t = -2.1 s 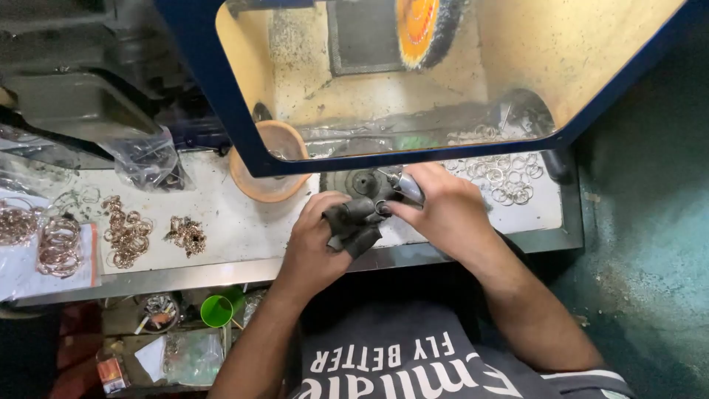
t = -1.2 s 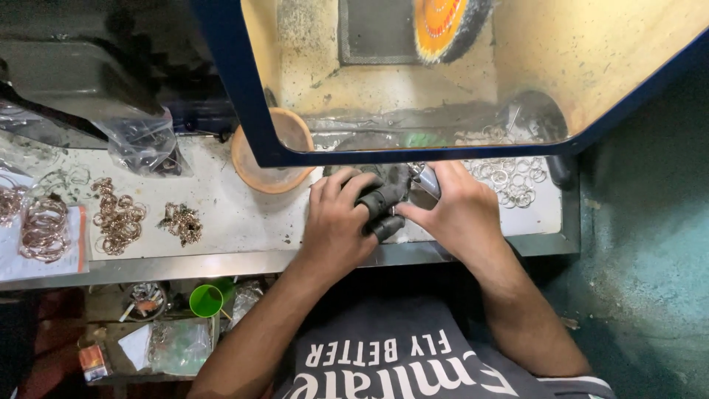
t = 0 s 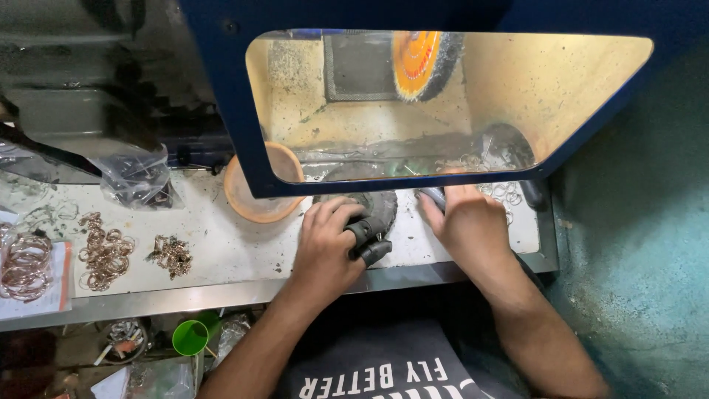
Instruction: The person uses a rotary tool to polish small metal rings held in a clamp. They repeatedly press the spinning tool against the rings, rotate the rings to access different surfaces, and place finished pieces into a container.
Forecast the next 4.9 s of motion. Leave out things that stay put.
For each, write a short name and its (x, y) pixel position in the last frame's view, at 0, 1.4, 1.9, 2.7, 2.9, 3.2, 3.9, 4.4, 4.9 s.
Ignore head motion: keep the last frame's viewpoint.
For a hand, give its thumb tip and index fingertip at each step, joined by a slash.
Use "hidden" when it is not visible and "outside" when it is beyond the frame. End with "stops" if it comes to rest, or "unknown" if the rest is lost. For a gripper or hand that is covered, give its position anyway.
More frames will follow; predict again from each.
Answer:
gray rotary tool handpiece: (434, 198) (437, 229) (416, 235) stops
right hand: (426, 199)/(445, 186) (424, 235)/(435, 220) (398, 241)/(410, 222) stops

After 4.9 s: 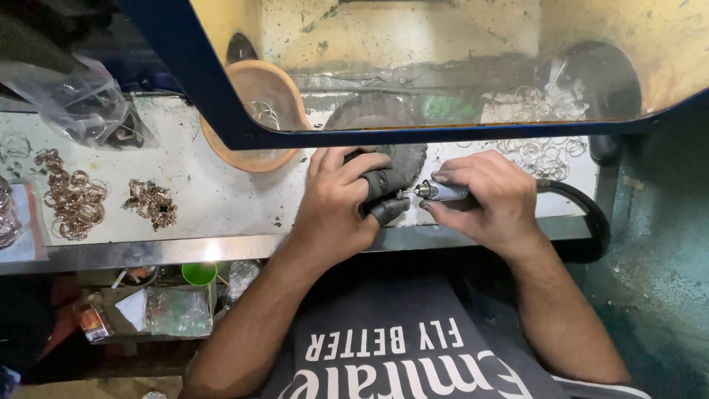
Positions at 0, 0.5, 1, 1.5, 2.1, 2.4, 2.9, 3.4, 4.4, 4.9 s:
gray rotary tool handpiece: (446, 192) (446, 191) (446, 189) (445, 191) (447, 192) (447, 192) (474, 193) (495, 187) (535, 191) (603, 201)
left hand: (391, 201)/(387, 189) (398, 201)/(386, 190) (399, 201)/(387, 192) (399, 203)/(388, 190) (404, 205)/(391, 187) (406, 204)/(392, 188) (407, 204)/(387, 189) (408, 207)/(383, 188) (357, 219)/(330, 184) (388, 215)/(378, 199)
right hand: (423, 197)/(440, 180) (424, 197)/(442, 180) (420, 195)/(441, 178) (420, 197)/(442, 181) (421, 198)/(442, 181) (419, 198)/(441, 181) (447, 192)/(469, 180) (465, 186)/(503, 177) (506, 187)/(539, 178) (570, 185)/(615, 180)

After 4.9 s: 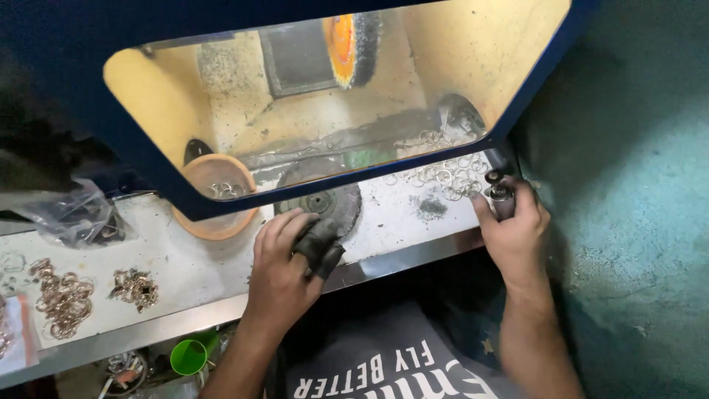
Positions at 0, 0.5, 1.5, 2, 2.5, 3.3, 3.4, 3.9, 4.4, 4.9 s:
gray rotary tool handpiece: (503, 201) (506, 199) (500, 171) (476, 160) (484, 167) (359, 195) (361, 197) (374, 193) (405, 193) (401, 182)
left hand: (334, 248)/(322, 236) (338, 254)/(329, 227) (337, 255)/(331, 232) (334, 254)/(327, 234) (333, 253)/(324, 231) (331, 250)/(312, 220) (331, 249)/(313, 228) (328, 238)/(317, 234) (323, 237)/(323, 234) (323, 237)/(329, 228)
right hand: (476, 194)/(506, 182) (487, 199)/(504, 181) (483, 174)/(494, 155) (453, 162)/(463, 131) (463, 174)/(477, 162) (345, 218)/(370, 200) (353, 222)/(365, 182) (356, 222)/(375, 177) (386, 194)/(406, 175) (388, 185)/(409, 171)

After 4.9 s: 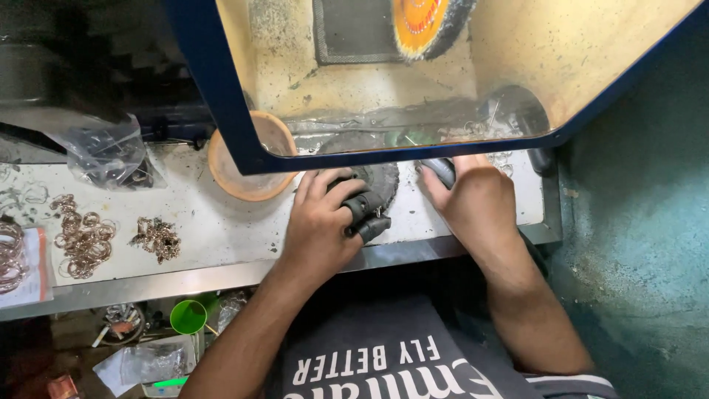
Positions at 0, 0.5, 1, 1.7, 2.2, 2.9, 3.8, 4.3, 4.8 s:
gray rotary tool handpiece: (441, 173) (430, 209) (416, 213) stops
right hand: (427, 174)/(451, 163) (420, 211)/(432, 199) (398, 216)/(415, 204) (398, 221)/(411, 203) (398, 217)/(415, 203) (397, 216)/(413, 200) (395, 218)/(409, 202) (397, 219)/(411, 202) (401, 218)/(414, 203)

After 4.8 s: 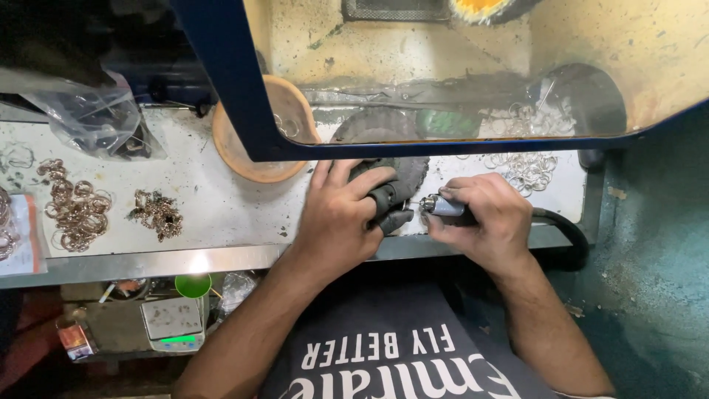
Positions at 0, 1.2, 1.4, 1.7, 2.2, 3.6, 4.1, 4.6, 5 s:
gray rotary tool handpiece: (448, 206) (449, 206) (448, 205) (448, 206) (447, 207) (504, 208) stops
small silver ring: (405, 205) (405, 205) (405, 205) (405, 205) (407, 206) (407, 201) (420, 188) (419, 163) (424, 169)
left hand: (386, 212)/(387, 203) (398, 213)/(391, 200) (394, 213)/(390, 202) (377, 212)/(390, 203) (371, 214)/(387, 202) (409, 215)/(402, 192) (407, 205)/(406, 196) (409, 202)/(402, 174) (428, 174)/(402, 174)
right hand: (428, 210)/(445, 196) (428, 210)/(446, 194) (427, 209)/(446, 192) (427, 209)/(445, 193) (425, 211)/(445, 196) (476, 204)/(507, 200) (484, 199)/(511, 197) (483, 201)/(511, 199) (483, 207)/(511, 204)

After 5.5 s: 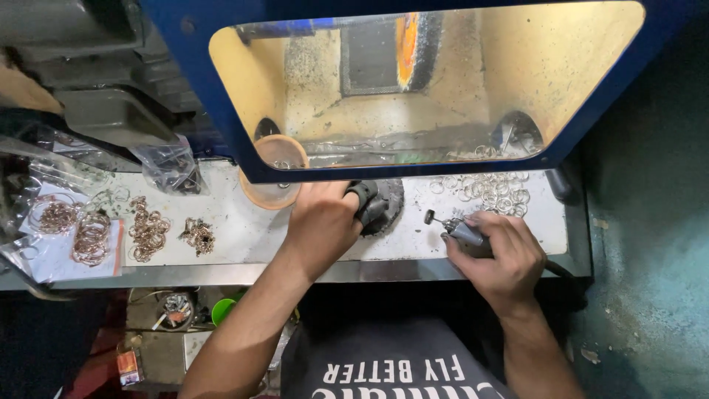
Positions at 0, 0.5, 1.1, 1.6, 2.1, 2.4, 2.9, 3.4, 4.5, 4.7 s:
gray rotary tool handpiece: (469, 235) (467, 233) (468, 230) (539, 230) (564, 179) (555, 172) (525, 194) (495, 216) (410, 209) (415, 211)
left hand: (347, 213)/(348, 209) (297, 199)/(284, 206) (322, 245)/(302, 218) (352, 255)/(345, 237) (353, 262)/(352, 232) (354, 259)/(352, 230) (353, 255)/(350, 229) (353, 251)/(348, 231) (367, 241)/(362, 232) (367, 240)/(364, 231)
right hand: (445, 230)/(471, 227) (445, 229)/(470, 223) (447, 227)/(471, 223) (518, 213)/(552, 205) (546, 181)/(560, 164) (533, 162)/(543, 157) (518, 156)/(528, 131) (474, 219)/(487, 208) (384, 231)/(412, 198) (389, 230)/(413, 188)

